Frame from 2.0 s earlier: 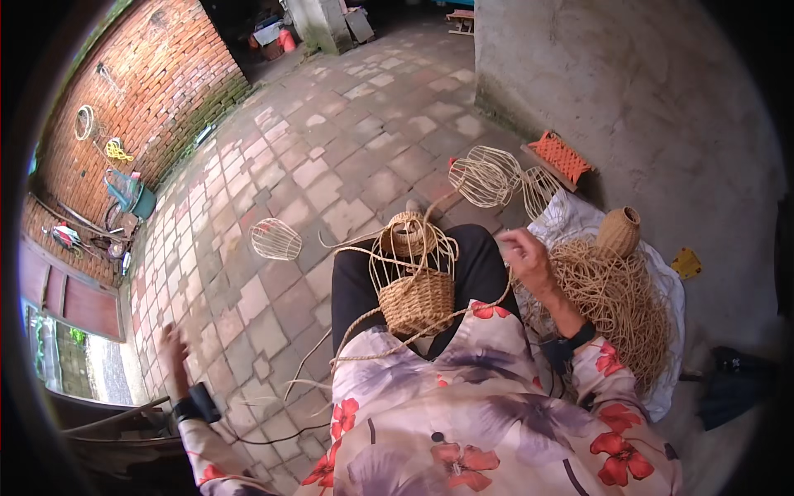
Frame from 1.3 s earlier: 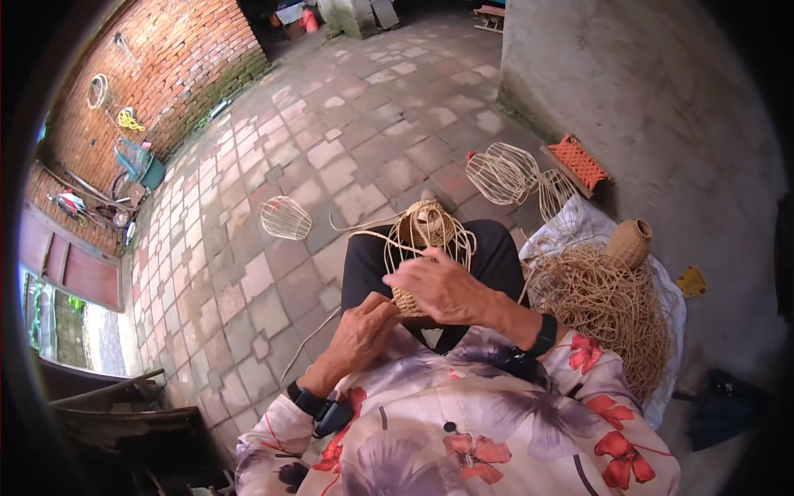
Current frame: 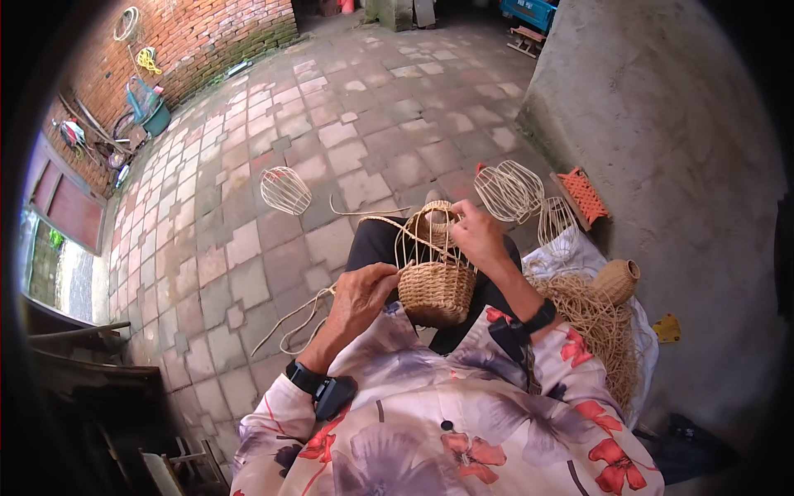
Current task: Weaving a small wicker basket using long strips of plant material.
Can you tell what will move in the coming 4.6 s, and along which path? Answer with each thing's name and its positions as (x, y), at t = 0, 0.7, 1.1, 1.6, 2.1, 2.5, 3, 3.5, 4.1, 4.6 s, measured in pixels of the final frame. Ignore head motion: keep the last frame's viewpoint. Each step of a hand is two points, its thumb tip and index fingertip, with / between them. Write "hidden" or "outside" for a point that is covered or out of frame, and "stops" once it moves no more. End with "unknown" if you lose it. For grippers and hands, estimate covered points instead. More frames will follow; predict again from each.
partly woven wicker basket: (437, 269) (452, 263) (449, 265) (437, 267) (434, 265) (436, 263) (439, 263) (436, 262) stops
long wicker weaving strand: (316, 304) (317, 309) (319, 308) (321, 308) (376, 302) (316, 300) (461, 243) (422, 230) (424, 255) (431, 247)
left hand: (395, 281)/(395, 274) (389, 274)/(389, 269) (401, 269)/(406, 269) (395, 269)/(399, 263) (405, 255)/(407, 262) (410, 251)/(407, 262) (434, 240)/(429, 227) (406, 254)/(399, 254) (418, 252)/(412, 256) (412, 228)/(415, 224)
right hand: (449, 225)/(457, 209) (498, 229)/(487, 216) (494, 228)/(483, 215) (479, 230)/(467, 218) (452, 229)/(455, 215) (419, 271)/(420, 262) (491, 242)/(496, 243) (447, 245)/(445, 246) (439, 259)/(439, 256) (457, 250)/(460, 254)

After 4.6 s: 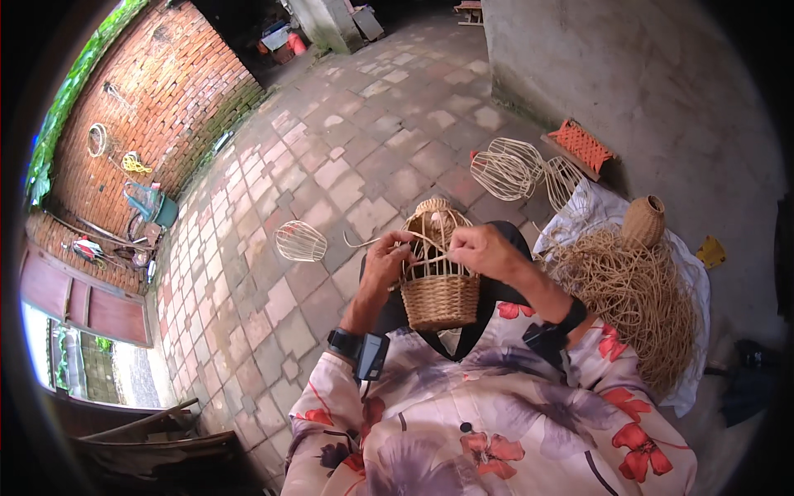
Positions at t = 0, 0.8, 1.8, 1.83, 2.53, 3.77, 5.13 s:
left hand: (408, 246)/(411, 240) (420, 271)/(417, 268) (412, 268)/(415, 270) (411, 267)/(413, 267) (427, 274)/(422, 272) (432, 274)/(427, 270) (428, 280)/(423, 275)
right hand: (452, 256)/(457, 257) (451, 256)/(448, 256) (447, 261)/(451, 262) (448, 261)/(452, 262) (449, 263)/(452, 269) (446, 268)/(442, 259) (444, 263)/(439, 260)

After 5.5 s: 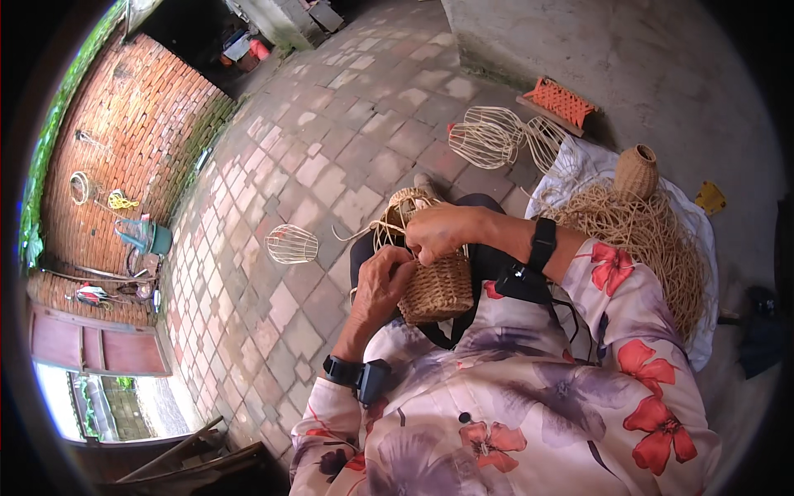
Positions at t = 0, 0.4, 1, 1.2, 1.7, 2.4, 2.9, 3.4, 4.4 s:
right hand: (430, 259)/(424, 253) (424, 244)/(422, 248) (431, 257)/(426, 264) (427, 252)/(422, 254) (428, 252)/(423, 255) (426, 260)/(423, 256) (428, 251)/(427, 245) (434, 253)/(435, 264) (434, 241)/(428, 238)

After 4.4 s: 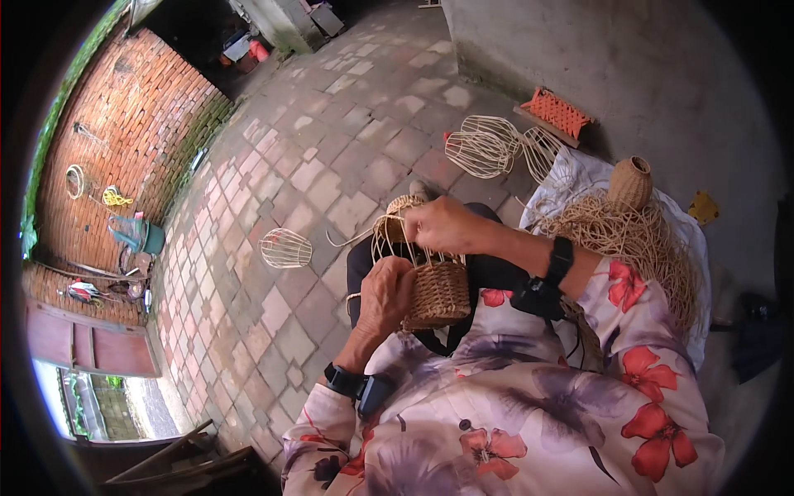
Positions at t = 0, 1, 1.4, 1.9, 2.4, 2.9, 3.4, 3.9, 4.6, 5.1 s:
long wicker weaving strand: (411, 253) (409, 263) (409, 263) (413, 260) (417, 262) (362, 208) (377, 220) (387, 251) (420, 230) (385, 263)
left hand: (412, 273)/(407, 271) (402, 270)/(398, 266) (400, 264)/(397, 258) (404, 247)/(397, 232) (406, 255)/(401, 247) (415, 229)/(414, 219) (414, 249)/(408, 224) (374, 272)/(382, 258) (408, 242)/(404, 233) (363, 282)/(368, 274)
right hand: (432, 249)/(426, 246) (437, 258)/(423, 259) (420, 259)/(430, 259) (424, 252)/(433, 253) (433, 260)/(432, 256) (430, 258)/(428, 253) (431, 240)/(429, 232) (450, 243)/(447, 241) (451, 246)/(448, 244) (444, 246)/(443, 246)

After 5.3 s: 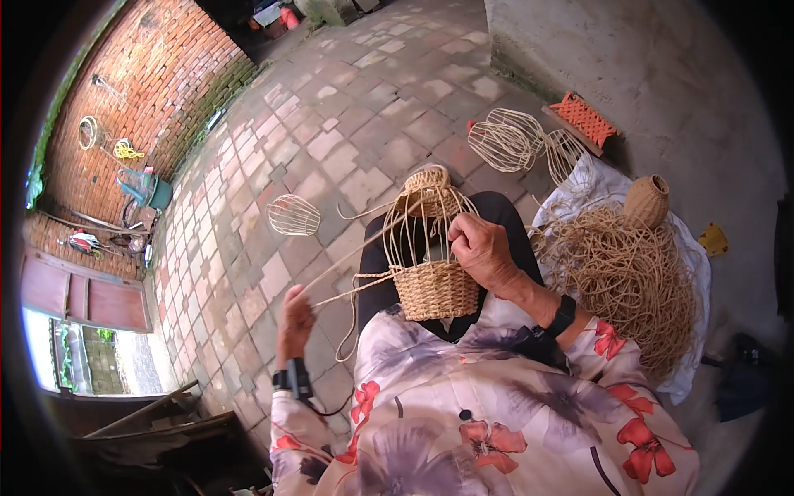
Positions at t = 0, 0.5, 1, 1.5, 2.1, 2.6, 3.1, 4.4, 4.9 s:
long wicker weaving strand: (335, 298) (312, 339) (347, 282) (349, 283) (352, 278) (424, 262) (431, 258) (437, 259) (438, 257)
left hand: (297, 298)/(297, 290) (238, 374)/(230, 363) (418, 275)/(416, 266) (421, 264)/(420, 258) (425, 263)/(425, 264) (420, 267)/(422, 271) (427, 267)/(431, 266) (435, 264)/(433, 268) (436, 264)/(433, 267)
right hand: (458, 234)/(457, 234) (466, 227)/(463, 226) (458, 233)/(455, 229) (446, 262)/(446, 255) (466, 249)/(460, 246) (540, 417)/(525, 417) (448, 264)/(447, 258) stops

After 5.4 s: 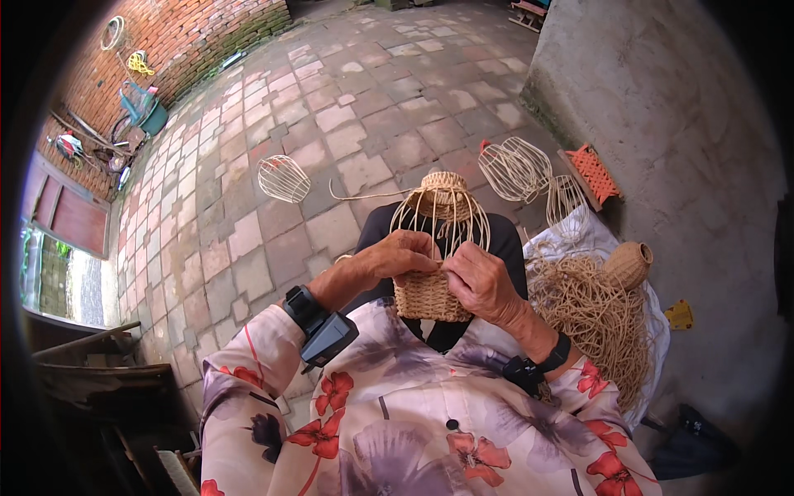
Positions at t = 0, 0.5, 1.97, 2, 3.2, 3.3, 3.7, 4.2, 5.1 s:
long wicker weaving strand: (440, 263) (331, 308) (332, 274) (332, 274) (402, 264) (402, 265) (404, 267) (392, 265) (399, 265)
left hand: (436, 266)/(432, 269) (413, 243)/(416, 241) (402, 262)/(406, 270) (403, 263)/(406, 269) (398, 267)/(399, 265) (398, 269)/(396, 265) (394, 272)/(396, 268) (386, 269)/(389, 264) (391, 269)/(396, 262)
right hand: (454, 273)/(453, 268) (451, 265)/(453, 262) (461, 267)/(451, 258) (461, 267)/(452, 259) (448, 243)/(448, 231) (451, 243)/(448, 232) (441, 242)/(436, 235) (438, 244)/(430, 236) (449, 245)/(455, 215)

